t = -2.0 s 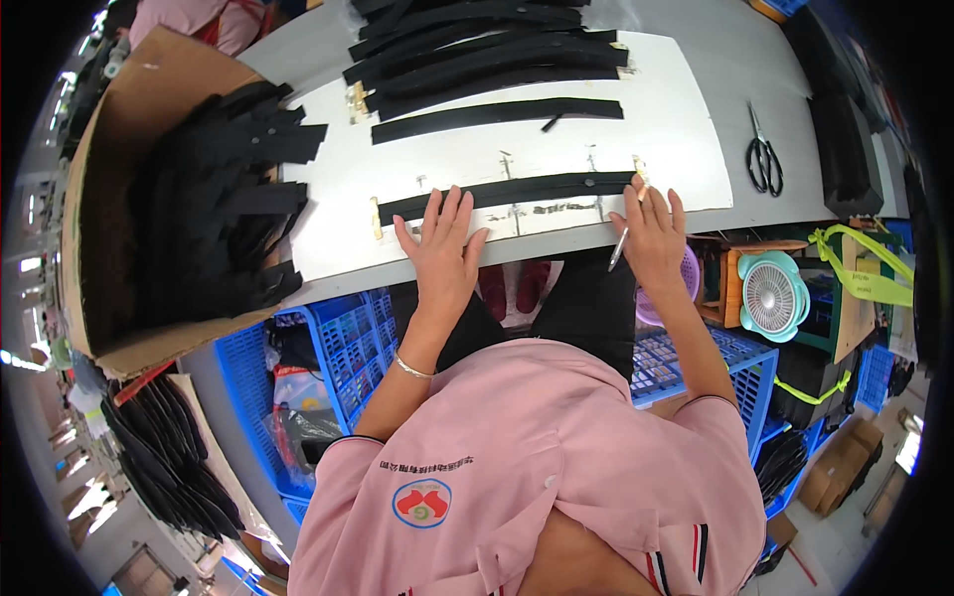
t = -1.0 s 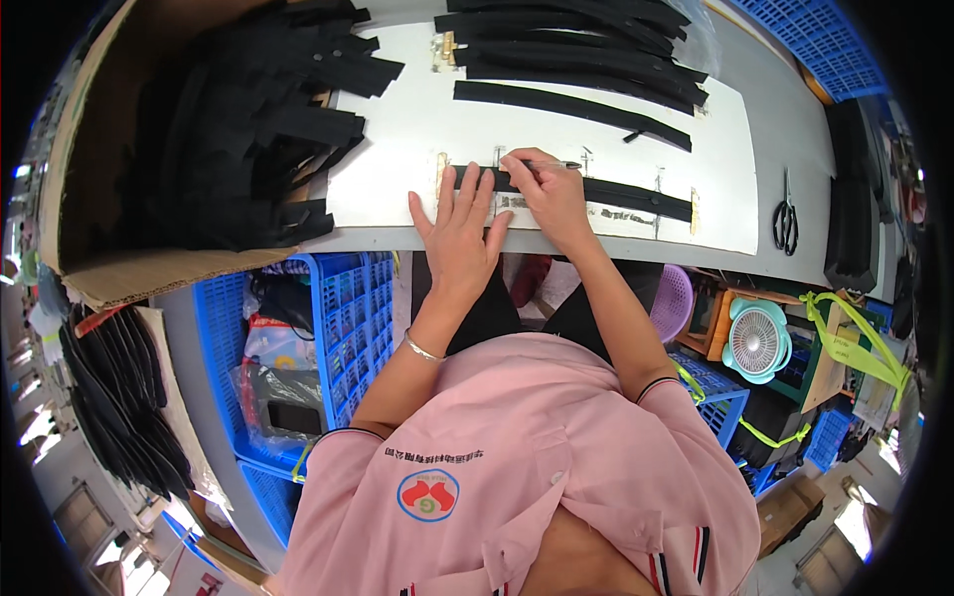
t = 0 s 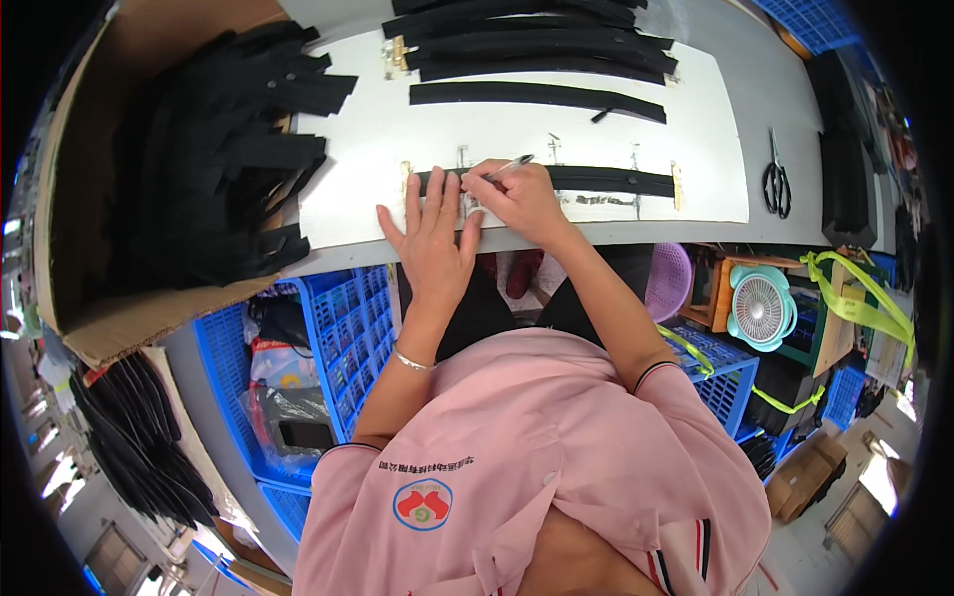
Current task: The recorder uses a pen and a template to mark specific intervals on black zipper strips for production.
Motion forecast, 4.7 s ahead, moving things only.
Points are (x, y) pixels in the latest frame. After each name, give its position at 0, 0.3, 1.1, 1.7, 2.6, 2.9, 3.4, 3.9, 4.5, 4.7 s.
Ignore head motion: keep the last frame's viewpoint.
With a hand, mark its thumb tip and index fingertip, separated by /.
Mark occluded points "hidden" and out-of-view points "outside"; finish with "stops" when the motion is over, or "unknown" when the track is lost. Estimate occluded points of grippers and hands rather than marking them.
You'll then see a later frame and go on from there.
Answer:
silver ballpoint pen: (504, 170) (605, 163) (595, 166) (667, 177) (655, 171) (673, 188) (660, 192) (696, 196) stops
left hand: (476, 216)/(454, 180) (473, 217)/(451, 181) (542, 188)/(541, 177) (536, 189)/(537, 179) (618, 189)/(617, 178) (617, 191)/(617, 179) (618, 192)/(618, 180) (602, 211)/(606, 179) (556, 115)/(561, 90) (384, 153)/(400, 113)
right hand: (473, 182)/(473, 184) (557, 155)/(551, 159) (562, 157)/(561, 158) (625, 164)/(613, 170) (634, 160)/(630, 162) (644, 173)/(635, 176) (634, 181)/(632, 187) (666, 181)/(653, 187) (671, 176)/(660, 178) (670, 176)/(659, 178)

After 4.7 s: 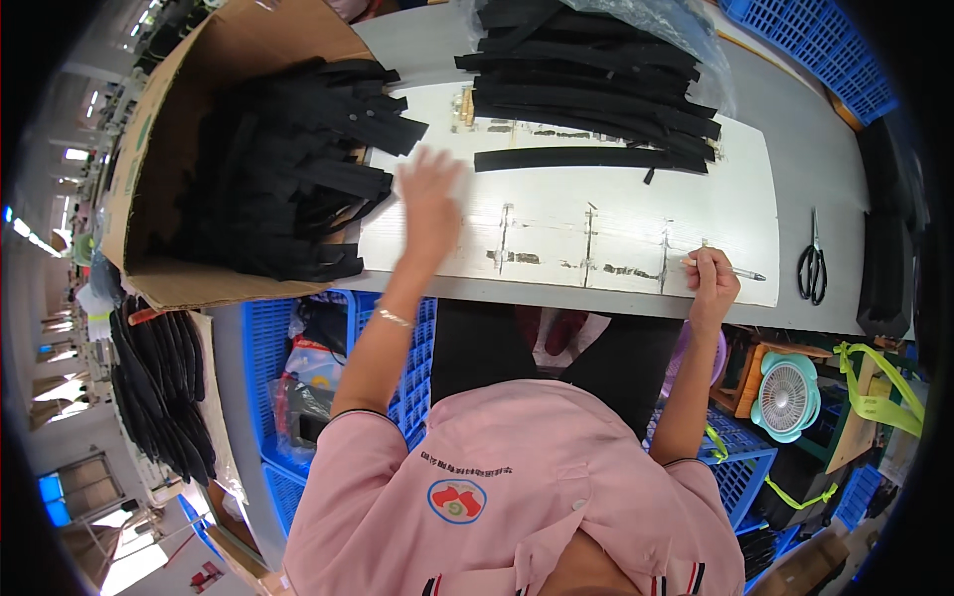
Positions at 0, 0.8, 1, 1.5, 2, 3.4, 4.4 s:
silver ballpoint pen: (726, 270) (721, 265) (720, 267) (719, 266) (641, 318) (693, 254) (700, 249)
black zipper strip: hidden (369, 190) (388, 188) (425, 192) (548, 237) (574, 243) (574, 243)
left hand: (442, 198)/(459, 165) (415, 198)/(421, 173) (447, 206)/(441, 168) (495, 208)/(491, 183) (607, 282)/(613, 241) (607, 292)/(617, 252) (578, 291)/(573, 247)
right hand: (702, 252)/(692, 254) (694, 250)/(686, 251) (693, 249)/(683, 250) (690, 247)/(683, 243) (638, 284)/(651, 261) (671, 241)/(665, 245) (671, 243)/(664, 247)

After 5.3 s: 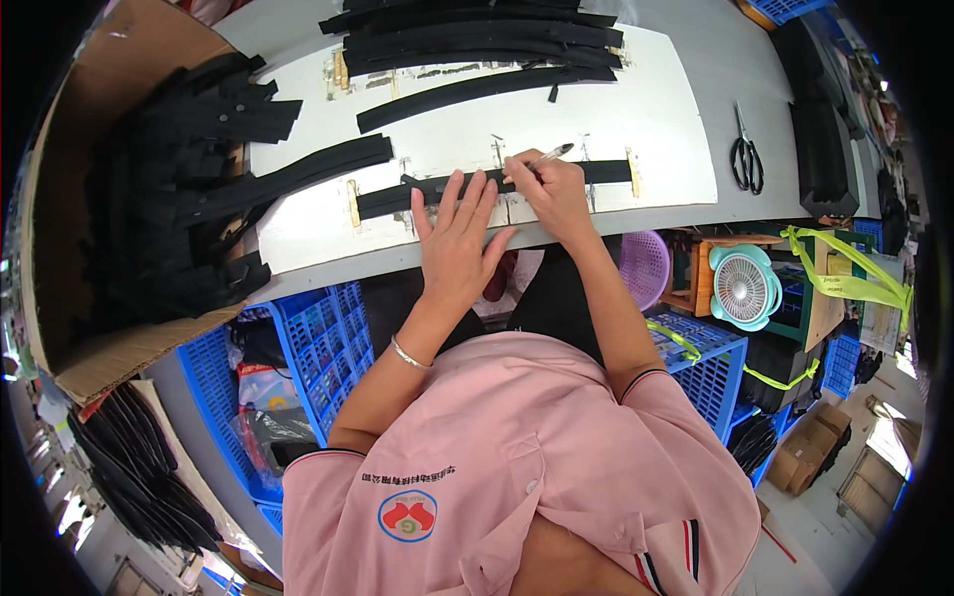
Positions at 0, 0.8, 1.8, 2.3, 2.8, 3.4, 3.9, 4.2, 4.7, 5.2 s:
silver ballpoint pen: (540, 162) (552, 161) (441, 156) (435, 173) (498, 200) (549, 151) (552, 244) (598, 237) (643, 184) (613, 163)
black zipper strip: hidden (493, 180) (500, 181) (501, 180) (500, 181) (502, 106) stops
black zipper strip: (283, 179) (283, 179) (283, 179) (283, 179) (283, 179) (279, 173) (417, 203) (490, 186) (499, 180) (496, 181)
right hand: (505, 164)/(505, 166) (514, 164)/(510, 171) (409, 175)/(416, 179) (408, 194)/(414, 192) (440, 203)/(438, 194) (539, 127)/(530, 100) (539, 213)/(551, 179) (588, 208)/(610, 176) (618, 165)/(621, 151) (588, 158)/(584, 161)

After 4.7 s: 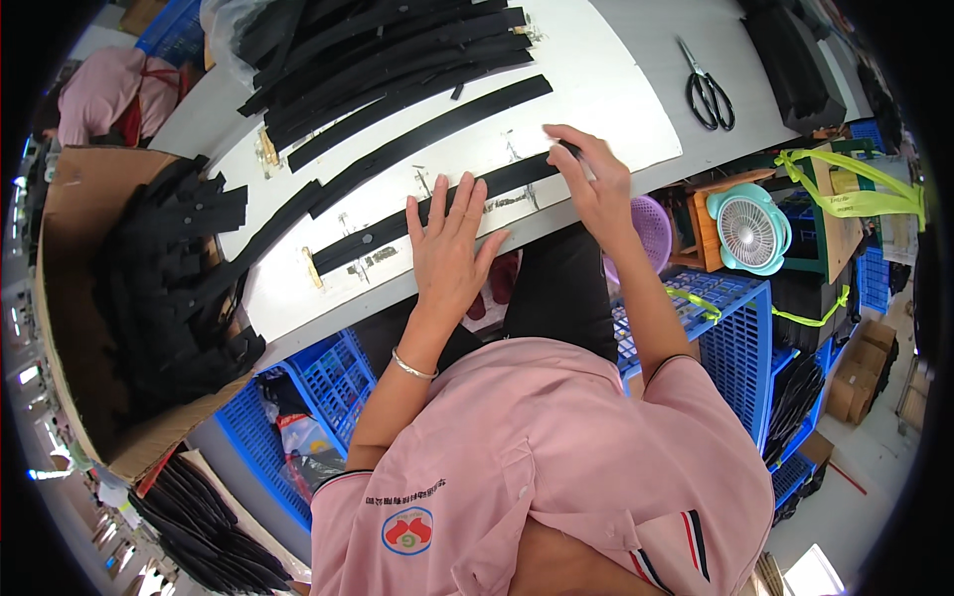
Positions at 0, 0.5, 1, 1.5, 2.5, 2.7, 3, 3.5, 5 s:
silver ballpoint pen: (584, 164) (552, 150) (552, 155) (564, 151) (473, 176) (476, 181) (477, 177) (491, 166) (490, 167)
left hand: (502, 233)/(481, 184) (504, 233)/(484, 185) (504, 233)/(484, 186) (484, 243)/(450, 198) unknown
right hand: (552, 152)/(551, 136) (523, 153)/(524, 156) (526, 163)/(530, 171) (532, 163)/(531, 170) (440, 185)/(444, 182) (446, 195)/(451, 196) (447, 198)/(449, 199) (458, 184)/(455, 194) (456, 185)/(456, 195)

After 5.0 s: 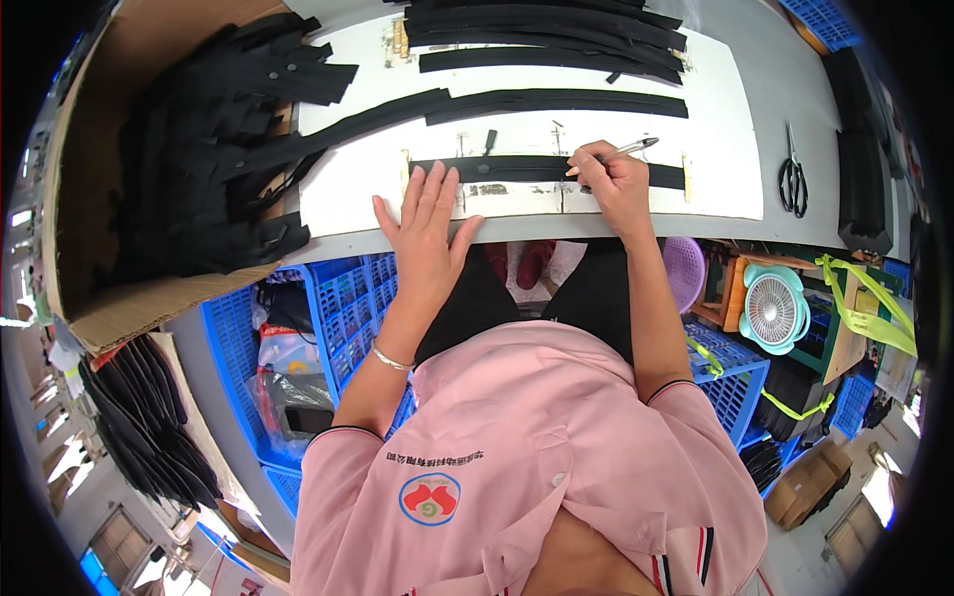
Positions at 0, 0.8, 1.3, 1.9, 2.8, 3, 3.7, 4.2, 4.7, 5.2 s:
silver ballpoint pen: (614, 155) (502, 131) (504, 143) (516, 162) (610, 126) (613, 231) (666, 212) (694, 178) (672, 159) (671, 165)
black zipper strip: (549, 168) (550, 169) (548, 169) (547, 168) (550, 122) stops
black zipper strip: (328, 136) (328, 136) (328, 136) (328, 136) (441, 169) (469, 170) (555, 158) (555, 164) (546, 166) (545, 167)
left hand: (476, 220)/(454, 174) (488, 217)/(461, 171) (489, 218)/(457, 169) (483, 213)/(452, 171) (506, 168)/(514, 146) (556, 196)/(551, 165) (564, 189)/(557, 144) (573, 205)/(568, 163) (567, 211)/(566, 167) (566, 210)/(567, 168)
right hand: (579, 156)/(570, 165) (466, 146)/(477, 155) (463, 155)/(471, 156) (475, 171)/(475, 167) (597, 106)/(600, 81) (597, 190)/(609, 165) (654, 184)/(668, 165) (668, 156)/(664, 145) (646, 150)/(642, 156) (645, 158)/(640, 164)

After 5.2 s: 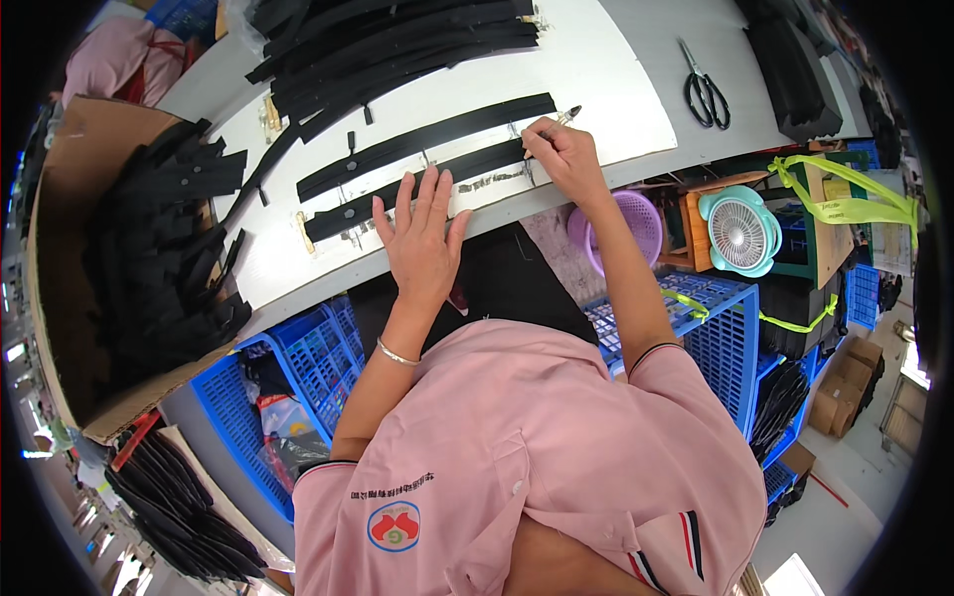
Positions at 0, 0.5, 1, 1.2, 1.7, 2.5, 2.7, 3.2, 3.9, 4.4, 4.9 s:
silver ballpoint pen: (555, 130) (563, 126) (497, 131) (475, 141) (480, 145) (481, 146) (482, 146) (479, 147) (488, 141) (371, 158) (367, 169)
left hand: (464, 213)/(447, 174) (456, 220)/(430, 180) (445, 221)/(416, 188) (446, 221)/(419, 186) (446, 221)/(419, 189) (347, 233)/(315, 210) (347, 227)/(321, 212) (368, 227)/(341, 196) (382, 246)/(345, 215) (379, 235)/(351, 212) (378, 234)/(352, 212)
right hand: (524, 134)/(524, 141) (532, 134)/(528, 142) (459, 141)/(458, 144) (440, 152)/(443, 154) (442, 158)/(445, 157) (446, 163)/(449, 163) (450, 162)/(452, 165) (445, 163)/(448, 163) (449, 159)/(449, 162) (348, 184)/(355, 179) (347, 190)/(361, 187)

